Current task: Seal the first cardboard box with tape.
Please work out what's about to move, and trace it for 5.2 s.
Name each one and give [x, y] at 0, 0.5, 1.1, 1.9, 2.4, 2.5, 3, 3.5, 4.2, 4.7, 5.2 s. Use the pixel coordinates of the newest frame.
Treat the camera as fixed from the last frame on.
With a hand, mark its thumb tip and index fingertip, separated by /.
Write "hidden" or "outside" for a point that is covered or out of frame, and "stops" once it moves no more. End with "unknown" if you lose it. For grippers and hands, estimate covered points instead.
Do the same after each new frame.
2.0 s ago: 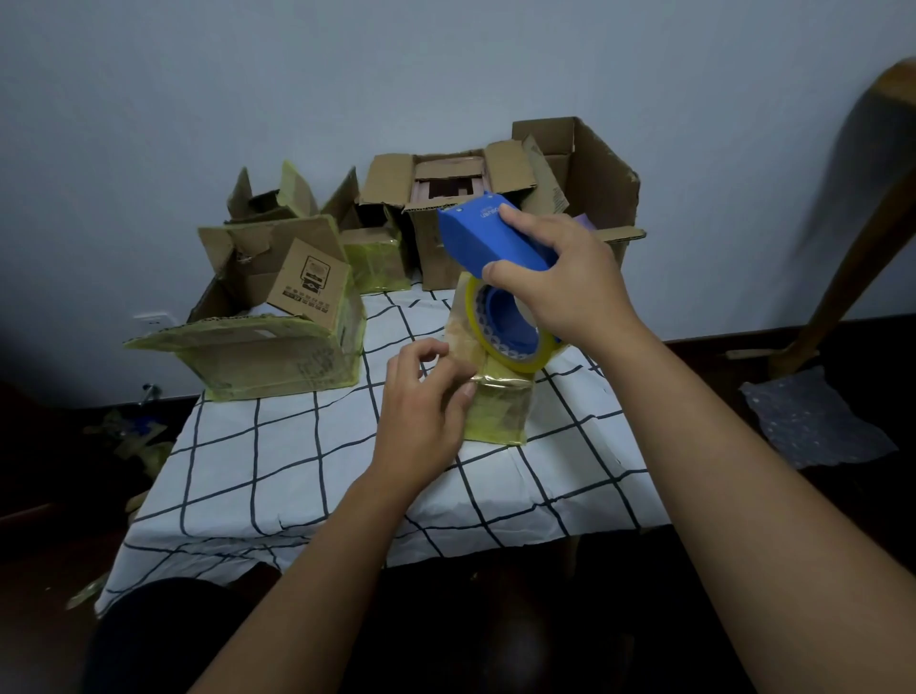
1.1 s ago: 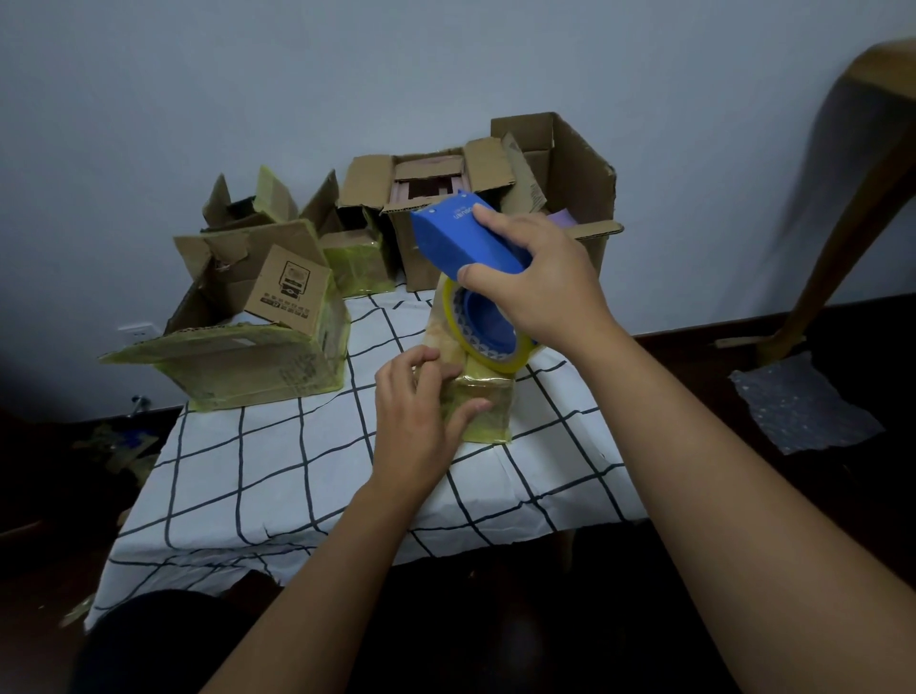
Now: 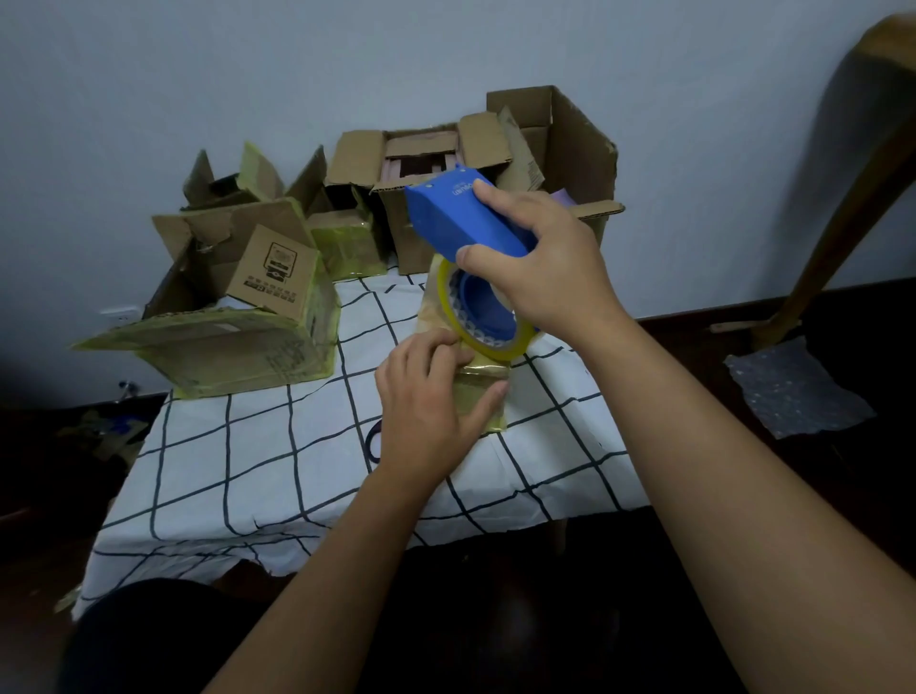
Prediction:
left hand: [499, 380]/[462, 361] [509, 375]/[461, 360] [519, 375]/[461, 358] [511, 369]/[464, 361] [483, 377]/[472, 359] [492, 374]/[478, 362] [489, 372]/[471, 365] [417, 367]/[426, 354] [449, 376]/[445, 357] [480, 373]/[468, 359] [509, 372]/[472, 373]

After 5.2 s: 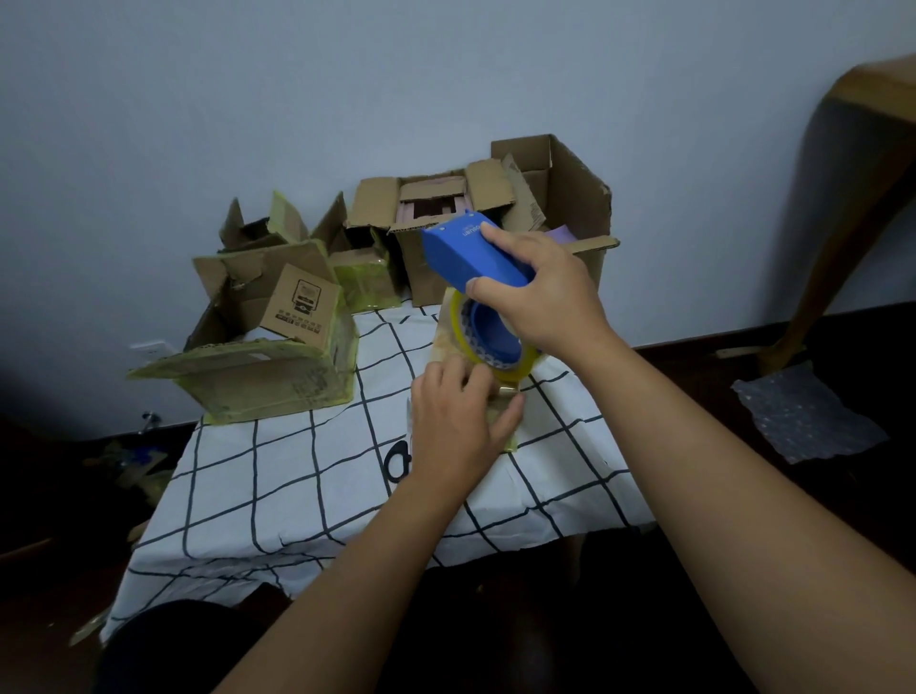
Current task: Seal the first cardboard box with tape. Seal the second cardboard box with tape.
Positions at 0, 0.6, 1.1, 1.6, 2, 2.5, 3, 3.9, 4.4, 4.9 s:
blue tape dispenser with yellow tape: [481, 286] [537, 255] [390, 300] [344, 334] [318, 344] [352, 321] [434, 286] [458, 265] [620, 278] [560, 278]
small yellow-taped cardboard box: [472, 385] [442, 381] [265, 456] [256, 449] [206, 462] [195, 453] stops
cardboard box with white label and printed flap: [262, 342] [262, 342] [262, 342] [262, 342] [262, 342] [262, 342] [264, 330] [294, 287] [457, 406] [444, 397]
left hand: [519, 394]/[484, 396] [455, 397]/[420, 361] [205, 487]/[196, 440] [267, 502]/[247, 417] [205, 523]/[193, 435] [247, 406]/[223, 341] [299, 350]/[294, 313] [347, 306]/[370, 295] [496, 406]/[521, 398] [453, 385]/[431, 296]
right hand: [470, 280]/[484, 222] [529, 242]/[559, 183] [378, 293]/[402, 226] [330, 327]/[347, 258] [308, 338]/[321, 269] [345, 316]/[355, 251] [427, 282]/[441, 222] [449, 264]/[467, 191] [613, 271]/[657, 188] [552, 277]/[582, 205]

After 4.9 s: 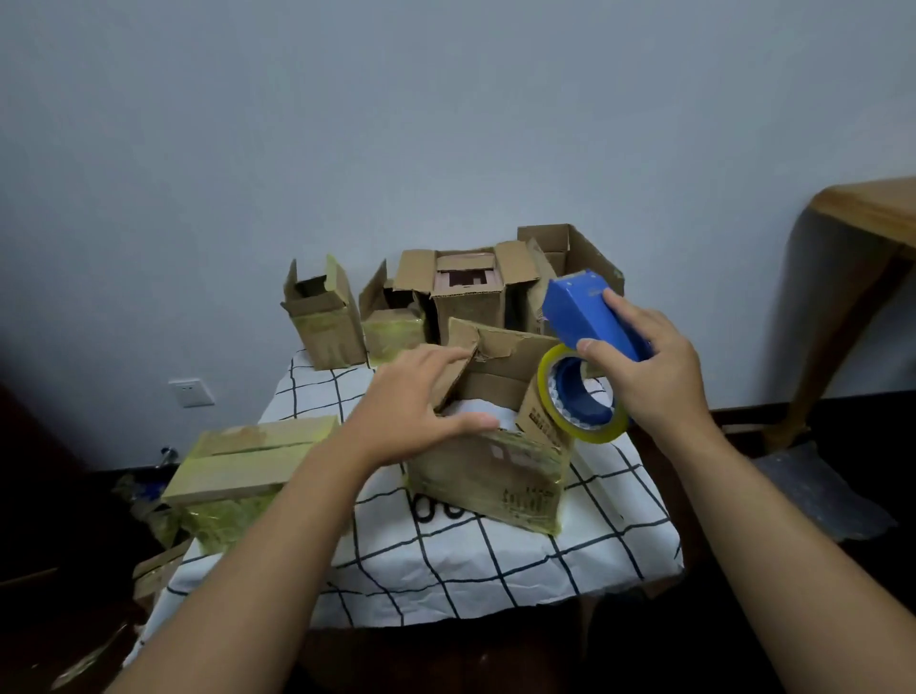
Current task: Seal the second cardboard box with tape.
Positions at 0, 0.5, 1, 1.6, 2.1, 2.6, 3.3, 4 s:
blue tape dispenser with yellow tape: [587, 345] [557, 342] [566, 327] [582, 323] [599, 319] [555, 347] [511, 368] [502, 367]
cardboard box with white label and printed flap: [490, 436] [484, 429] [486, 431] [488, 435] [491, 437] [505, 451] [493, 453] [493, 453]
left hand: [500, 425]/[478, 353] [433, 407]/[444, 405] [455, 427]/[447, 434] [456, 414]/[437, 332] [470, 400]/[485, 376] [486, 427]/[474, 402] [416, 334]/[460, 384] [442, 357]/[442, 369]
right hand: [581, 343]/[606, 289] [552, 342]/[567, 292] [564, 326]/[584, 273] [581, 323]/[602, 270] [600, 321]/[619, 266] [549, 350]/[552, 296] [509, 373]/[489, 324] [498, 371]/[479, 325]

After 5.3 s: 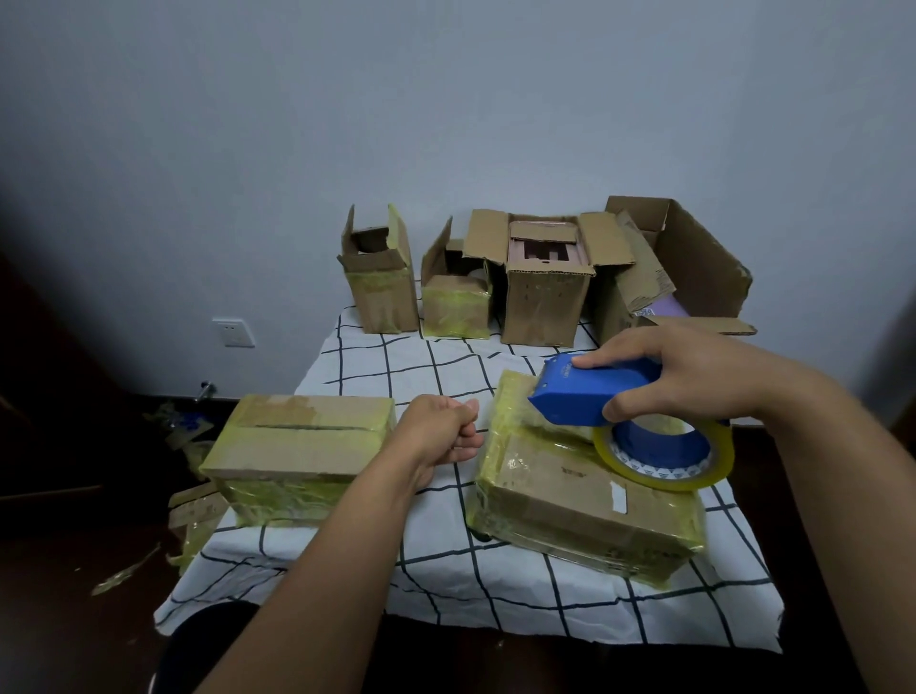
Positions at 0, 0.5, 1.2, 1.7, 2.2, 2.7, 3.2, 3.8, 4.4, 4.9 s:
blue tape dispenser with yellow tape: [627, 412] [618, 412] [626, 415] [620, 399] [649, 412] [692, 439] [690, 439] [686, 439] [716, 456] [760, 488]
cardboard box with white label and printed flap: [584, 481] [582, 480] [592, 484] [589, 474] [591, 477] [596, 478] [603, 480] [599, 479] [598, 481] [608, 479]
left hand: [476, 400]/[474, 419] [486, 413]/[486, 441] [550, 447]/[518, 380] [525, 424]/[537, 367] [523, 416]/[524, 370] [530, 423]/[524, 373] [561, 437]/[548, 395] [588, 457]/[582, 391] [583, 453]/[568, 392] [598, 465]/[596, 414]
right hand: [595, 410]/[564, 362] [586, 410]/[557, 360] [594, 407]/[565, 358] [584, 389]/[561, 339] [609, 397]/[581, 356] [647, 423]/[614, 383] [642, 418]/[610, 383] [639, 420]/[607, 386] [680, 442]/[642, 391] [723, 480]/[688, 418]

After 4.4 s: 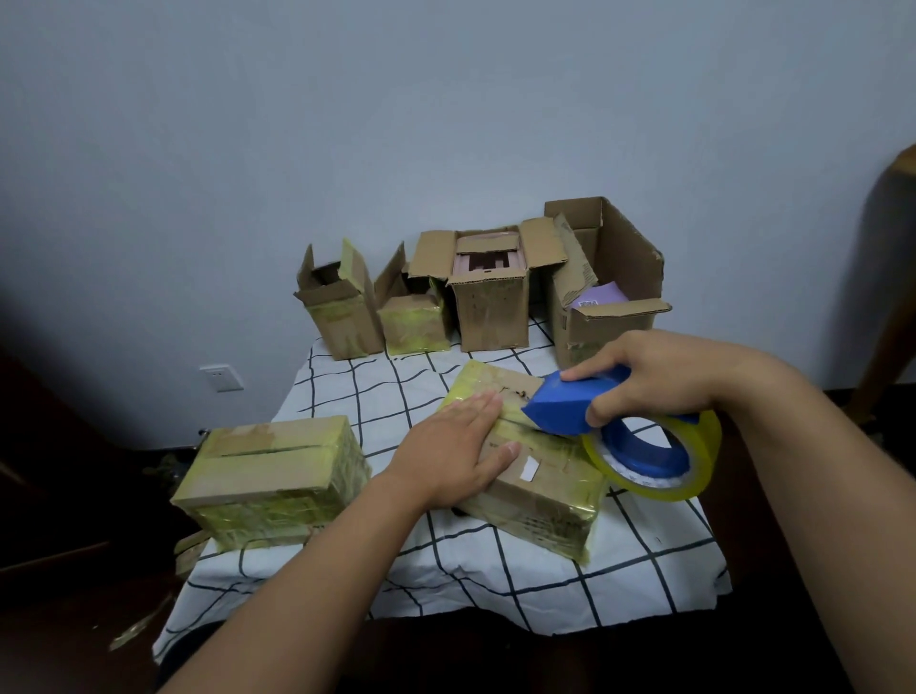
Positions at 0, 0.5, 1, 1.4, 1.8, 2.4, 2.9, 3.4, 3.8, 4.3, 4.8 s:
blue tape dispenser with yellow tape: [618, 424] [661, 447] [658, 455] [654, 465] [649, 477] [642, 473] [642, 476] [654, 498] [645, 467] [718, 548] [701, 569]
cardboard box with white label and printed flap: [518, 461] [521, 457] [515, 455] [521, 444] [522, 445] [515, 441] [518, 444] [531, 449] [533, 451] [542, 452] [548, 453]
left hand: [513, 439]/[501, 387] [524, 448]/[527, 403] [596, 499]/[534, 406] [598, 485]/[587, 411] [595, 494]/[556, 405] [593, 502]/[566, 417] [599, 500]/[585, 416] [591, 507]/[585, 431] [592, 509]/[579, 439] [595, 507]/[610, 436] [600, 502]/[625, 448]
right hand: [583, 415]/[553, 375] [627, 444]/[598, 394] [631, 455]/[607, 398] [636, 472]/[628, 406] [630, 481]/[630, 411] [628, 477]/[630, 407] [629, 489]/[634, 418] [640, 507]/[646, 434] [620, 456]/[621, 391] [695, 546]/[685, 463] [682, 562]/[676, 481]

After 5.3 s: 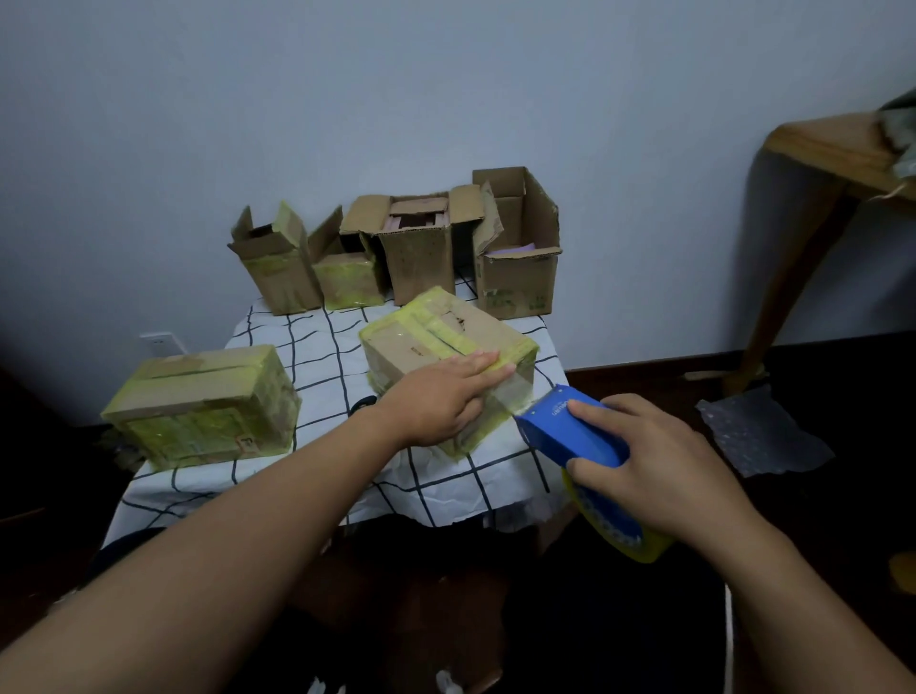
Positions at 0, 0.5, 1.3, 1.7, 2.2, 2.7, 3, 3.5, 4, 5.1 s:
blue tape dispenser with yellow tape: [591, 462] [555, 462] [545, 433] [544, 434] [543, 429] [570, 455] [568, 454] [554, 469] [530, 463] [535, 457]
left hand: [479, 394]/[512, 358] [501, 379]/[505, 349] [492, 389]/[504, 351] [491, 388]/[503, 349] [490, 387]/[502, 348] [486, 389]/[495, 340] [462, 405]/[461, 349] [467, 399]/[461, 345] [463, 380]/[464, 344] [458, 401]/[459, 349]
right hand: [568, 452]/[569, 390] [523, 446]/[523, 403] [501, 416]/[516, 406] [504, 420]/[517, 408] [499, 420]/[511, 404] [523, 437]/[537, 428] [526, 433]/[517, 389] [531, 455]/[529, 402] [518, 487]/[511, 417] [531, 473]/[529, 401]

